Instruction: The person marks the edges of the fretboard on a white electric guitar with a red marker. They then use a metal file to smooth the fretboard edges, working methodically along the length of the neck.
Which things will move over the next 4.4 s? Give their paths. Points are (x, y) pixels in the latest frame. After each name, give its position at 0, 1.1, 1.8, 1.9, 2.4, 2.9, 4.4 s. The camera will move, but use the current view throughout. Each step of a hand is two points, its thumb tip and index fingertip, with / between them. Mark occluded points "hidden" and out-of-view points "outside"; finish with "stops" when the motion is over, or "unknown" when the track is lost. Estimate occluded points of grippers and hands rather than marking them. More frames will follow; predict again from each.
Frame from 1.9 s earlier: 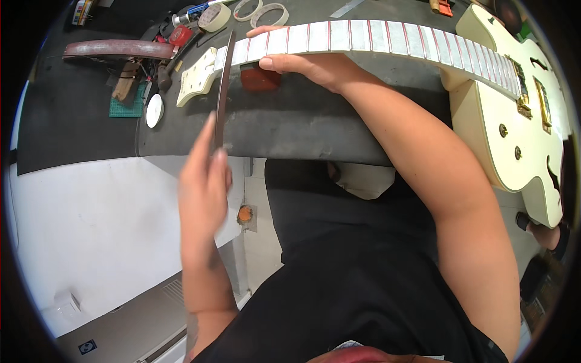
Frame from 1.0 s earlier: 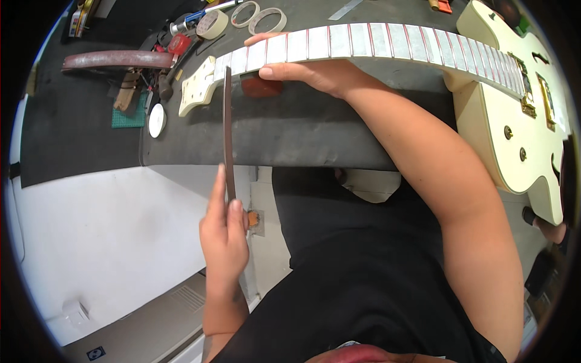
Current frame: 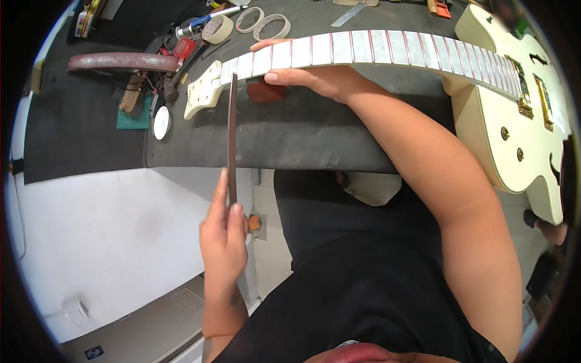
long flat metal file: (232, 150) (227, 103) (236, 67) (233, 108) (232, 129) (232, 130) (225, 145)
left hand: (232, 192)/(221, 156) (229, 157)/(222, 120) (230, 110)/(225, 82) (234, 161)/(224, 126) (235, 173)/(225, 137) (236, 179)/(226, 143) (223, 201)/(218, 169)

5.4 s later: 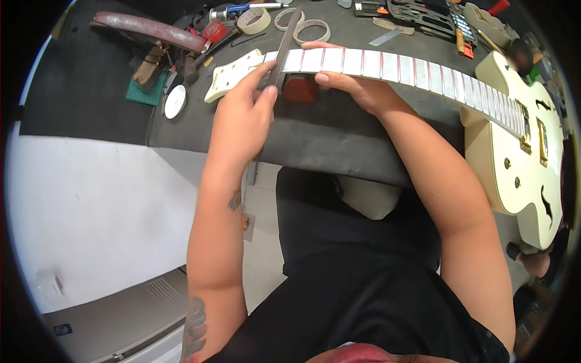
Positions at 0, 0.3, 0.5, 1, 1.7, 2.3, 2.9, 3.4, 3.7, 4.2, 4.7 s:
long flat metal file: (281, 62) (269, 110) (282, 62) (279, 61) (269, 119) (266, 150) (279, 65) (275, 71) (264, 138) (266, 122) (270, 103)
left hand: (269, 103)/(268, 76) (257, 163)/(255, 129) (271, 101)/(269, 75) (268, 102)/(267, 78) (259, 169)/(259, 137) (254, 203)/(254, 172) (269, 102)/(268, 74) (266, 111)/(267, 85) (255, 181)/(254, 147) (254, 170)/(256, 136) (259, 152)/(262, 115)

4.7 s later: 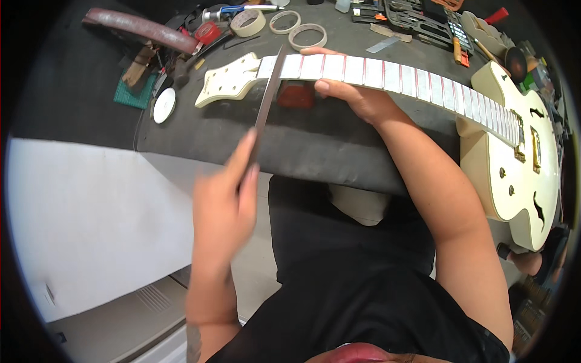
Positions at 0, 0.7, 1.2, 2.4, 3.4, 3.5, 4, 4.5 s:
long flat metal file: (263, 111) (259, 130) (258, 144) (260, 180) (271, 159) (270, 157) (267, 155) (247, 170)
white electric guitar: (480, 108) (480, 109) (480, 108) (476, 106) (431, 76) (427, 74) (425, 75) (487, 111)
left hand: (253, 163)/(255, 124) (250, 190)/(249, 151) (252, 197)/(250, 160) (255, 237)/(249, 208) (262, 211)/(256, 181) (261, 210)/(256, 179) (258, 205)/(253, 173) (244, 231)/(239, 197)
right hand: (313, 83)/(304, 53) (313, 83)/(302, 55) (313, 84)/(304, 53) (314, 84)/(305, 53) (326, 95)/(319, 62) (327, 95)/(321, 62) (324, 94)/(319, 61) (315, 90)/(306, 48)

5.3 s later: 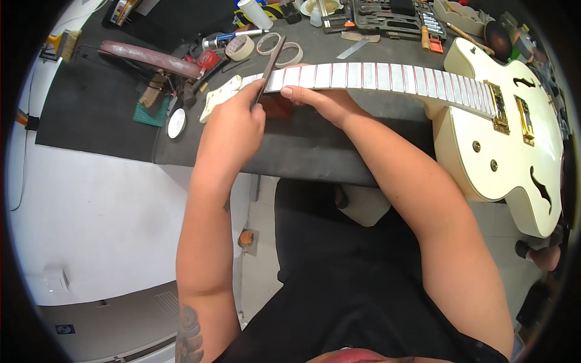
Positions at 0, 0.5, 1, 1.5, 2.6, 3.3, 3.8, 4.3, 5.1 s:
long flat metal file: (266, 78) (268, 76) (269, 71) (270, 71) (265, 105) (261, 116) (259, 123) (261, 118) (269, 90)
left hand: (255, 115)/(257, 89) (257, 108)/(260, 86) (255, 106)/(259, 84) (258, 107)/(259, 88) (256, 148)/(255, 121) (250, 165)/(251, 134) (251, 166)/(250, 136) (252, 169)/(251, 139) (258, 130)/(259, 104)

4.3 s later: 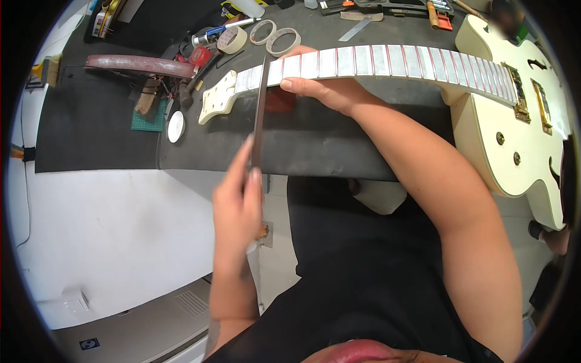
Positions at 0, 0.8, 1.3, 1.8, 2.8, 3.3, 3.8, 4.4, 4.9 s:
long flat metal file: (260, 116) (265, 85) (263, 83) (263, 80) (264, 75) (264, 71) (264, 69) (262, 108) (264, 108)
white electric guitar: (476, 73) (470, 71) (469, 71) (469, 70) (467, 71) stops
left hand: (257, 173)/(252, 141) (258, 131)/(255, 101) (257, 134)/(254, 108) (258, 132)/(255, 103) (260, 117)/(258, 91) (257, 114)/(255, 85) (255, 116)/(254, 87) (255, 155)/(255, 123) (258, 155)/(257, 123)

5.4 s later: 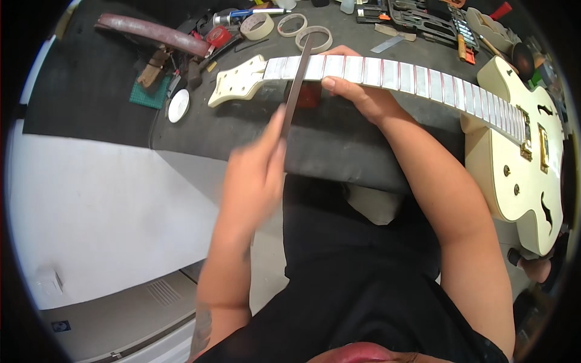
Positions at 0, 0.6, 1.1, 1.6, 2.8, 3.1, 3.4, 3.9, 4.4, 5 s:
long flat metal file: (294, 93) (286, 124) (291, 114) (294, 100) (278, 167) (280, 144) (295, 78) (290, 94) (288, 110) (269, 185)
left hand: (279, 144)/(282, 108) (270, 184)/(272, 143) (278, 175)/(280, 137) (279, 161)/(282, 123) (264, 225)/(264, 189) (267, 209)/(264, 176) (281, 121)/(285, 93) (274, 148)/(276, 117) (271, 173)/(273, 139) (267, 239)/(260, 208)

